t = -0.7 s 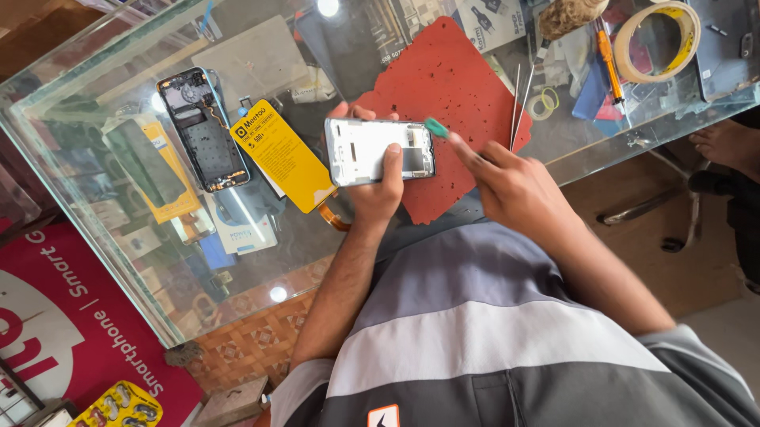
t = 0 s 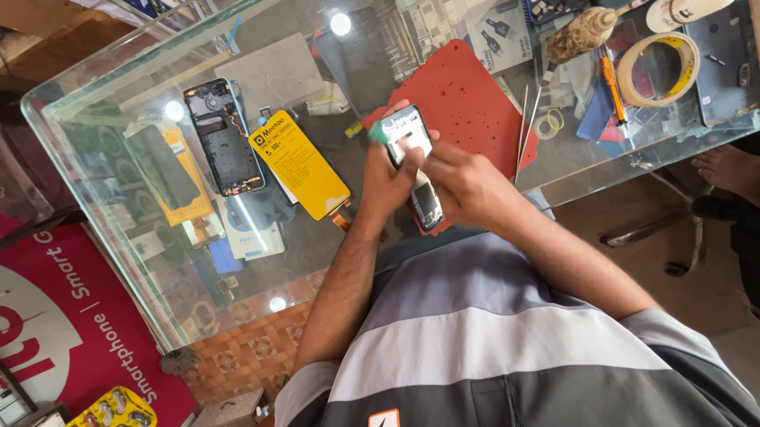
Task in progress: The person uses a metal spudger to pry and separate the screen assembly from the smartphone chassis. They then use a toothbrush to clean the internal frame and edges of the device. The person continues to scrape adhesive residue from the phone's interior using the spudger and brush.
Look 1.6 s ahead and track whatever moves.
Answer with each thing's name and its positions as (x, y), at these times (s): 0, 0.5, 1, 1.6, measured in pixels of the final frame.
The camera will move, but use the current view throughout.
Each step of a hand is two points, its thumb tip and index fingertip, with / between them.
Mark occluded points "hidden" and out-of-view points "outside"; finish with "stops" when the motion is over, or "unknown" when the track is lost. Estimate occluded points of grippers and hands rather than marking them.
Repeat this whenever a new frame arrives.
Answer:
silver smartphone chassis frame: (414, 168) (417, 166) (419, 169) (418, 185)
green toothbrush: (410, 159) (421, 150) (442, 128) (461, 142)
left hand: (416, 147)/(405, 104) (414, 148)/(409, 107) (420, 145)/(416, 113) (422, 147)/(409, 137)
right hand: (436, 179)/(406, 155) (440, 171)/(411, 134) (447, 161)/(430, 110) (473, 162)/(437, 128)

